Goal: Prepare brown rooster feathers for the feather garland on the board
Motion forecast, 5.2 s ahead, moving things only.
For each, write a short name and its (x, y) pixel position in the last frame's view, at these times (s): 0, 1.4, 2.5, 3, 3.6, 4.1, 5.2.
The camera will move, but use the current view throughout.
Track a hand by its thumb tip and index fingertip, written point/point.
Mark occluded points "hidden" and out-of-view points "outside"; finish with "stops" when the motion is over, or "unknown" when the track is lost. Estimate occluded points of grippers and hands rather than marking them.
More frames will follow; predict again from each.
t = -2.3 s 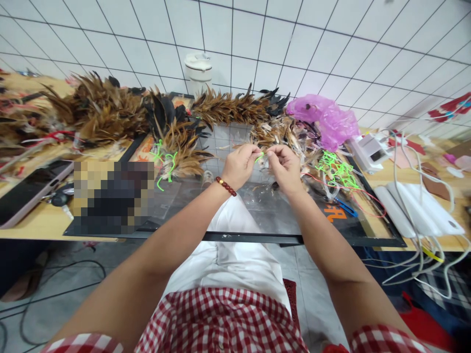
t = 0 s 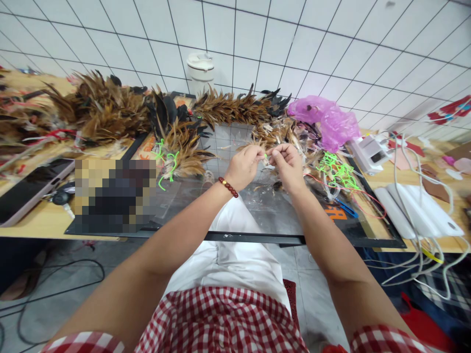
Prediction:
brown feather bundle with green tie: (267, 158) (272, 158) (268, 162) (260, 162) (260, 144) (262, 142) (190, 147)
left hand: (261, 155)/(263, 158) (265, 159)/(265, 162) (255, 160)/(259, 160) (267, 156)/(266, 162) (258, 159)/(254, 155) (262, 155)/(257, 154) (217, 156)/(220, 151)
right hand: (272, 150)/(274, 153) (278, 153)/(285, 145) (274, 152)/(279, 149) (266, 157)/(269, 158) (265, 155)/(268, 152) (266, 154)/(268, 156) (272, 151)/(271, 152)

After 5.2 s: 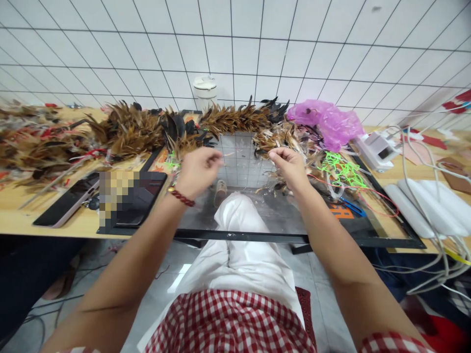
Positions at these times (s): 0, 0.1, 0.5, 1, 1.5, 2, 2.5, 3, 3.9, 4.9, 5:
small bunch of brown and dark feathers: hidden hidden hidden hidden (257, 156) (255, 155) (254, 155) (248, 157) (253, 158) (240, 158) (241, 156)
left hand: (220, 162)/(222, 158) (242, 168)/(243, 166) (250, 149)/(248, 146) (249, 158)/(248, 155) (256, 162)/(255, 161) (257, 162)/(256, 163) (255, 160)/(253, 163) (249, 151)/(246, 156) (254, 154)/(251, 155) (243, 150)/(237, 151) (245, 149)/(243, 153)
right hand: (270, 154)/(270, 155) (267, 162)/(267, 161) (259, 176)/(254, 174) (281, 149)/(278, 150) (260, 154)/(263, 156) (257, 160)/(259, 162) (257, 162)/(253, 157) (270, 157)/(265, 153) (259, 160)/(257, 164) (258, 157)/(262, 165) (258, 158)/(261, 164)

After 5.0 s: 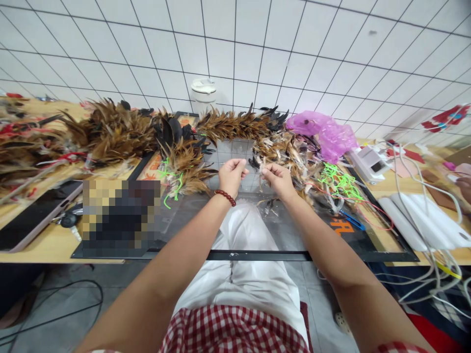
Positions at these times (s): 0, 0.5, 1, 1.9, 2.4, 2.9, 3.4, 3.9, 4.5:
small bunch of brown and dark feathers: (243, 167) (242, 164) (254, 176) (248, 169) (255, 173) stops
left hand: (248, 159)/(245, 163) (246, 159)/(244, 167) (257, 166)/(256, 167) (251, 161)/(251, 165) (255, 171)/(256, 173) (257, 170)/(259, 172) (264, 166)/(261, 170) (264, 169)/(261, 173) (260, 167)/(259, 170)
right hand: (261, 169)/(263, 175) (258, 173)/(262, 179) (255, 176)/(256, 183) (269, 173)/(269, 173) (269, 168)/(264, 165) (270, 162)/(270, 165) (262, 170)/(262, 169) (264, 168)/(264, 169) (262, 172)/(257, 166)

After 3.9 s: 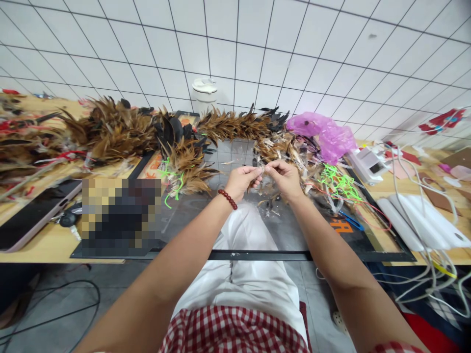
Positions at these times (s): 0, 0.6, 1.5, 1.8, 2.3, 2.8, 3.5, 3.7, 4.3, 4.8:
small bunch of brown and dark feathers: (260, 176) (258, 176) (259, 175) (259, 175) (248, 170) (255, 171) (245, 166) stops
left hand: (265, 169)/(262, 173) (261, 168)/(261, 171) (263, 169)/(262, 172) (264, 170)/(261, 174) (252, 162)/(250, 165) (256, 169)/(256, 170) (248, 162)/(250, 165) stops
right hand: (266, 168)/(265, 170) (264, 172)/(258, 166) (263, 171)/(257, 166) (263, 171)/(259, 169) (266, 174)/(263, 172) (264, 174)/(260, 175) (262, 182)/(250, 175) (262, 176)/(256, 177) (264, 176)/(260, 172) (263, 172)/(261, 174)

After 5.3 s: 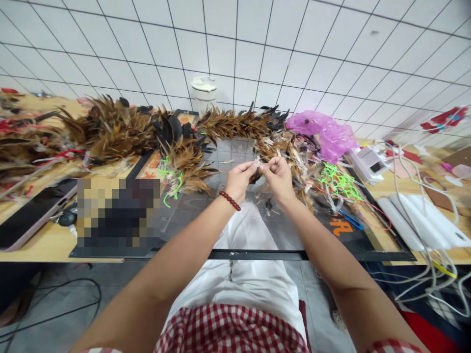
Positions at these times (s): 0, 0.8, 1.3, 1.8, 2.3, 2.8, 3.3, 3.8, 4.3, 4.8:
left hand: (262, 164)/(259, 164) (261, 163)/(257, 165) (258, 160)/(255, 166) (261, 161)/(257, 168) (265, 166)/(261, 170) (263, 166)/(260, 168) (268, 172)/(265, 174) (266, 169)/(264, 174) (252, 162)/(252, 165) (256, 164)/(255, 166)
right hand: (261, 165)/(270, 164) (257, 171)/(257, 176) (262, 166)/(259, 162) (259, 167)/(259, 170) (265, 163)/(264, 159) (264, 168)/(255, 159) (264, 168)/(260, 161) (267, 165)/(264, 165) (274, 165)/(273, 166) (259, 172)/(262, 174)

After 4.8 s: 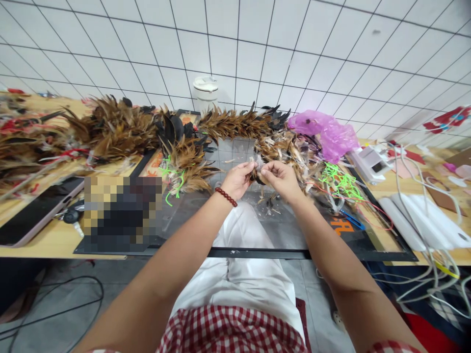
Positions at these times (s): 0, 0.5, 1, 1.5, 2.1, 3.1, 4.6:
left hand: (257, 164)/(256, 165) (265, 166)/(262, 170) (269, 172)/(265, 176) (251, 157)/(249, 162) (261, 164)/(257, 167) (261, 168)/(260, 171) (270, 171)/(266, 177)
right hand: (261, 171)/(263, 174) (264, 165)/(263, 163) (264, 166)/(264, 167) (265, 183)/(256, 176) (261, 177)/(256, 179) (266, 170)/(264, 173) (265, 167)/(263, 165)

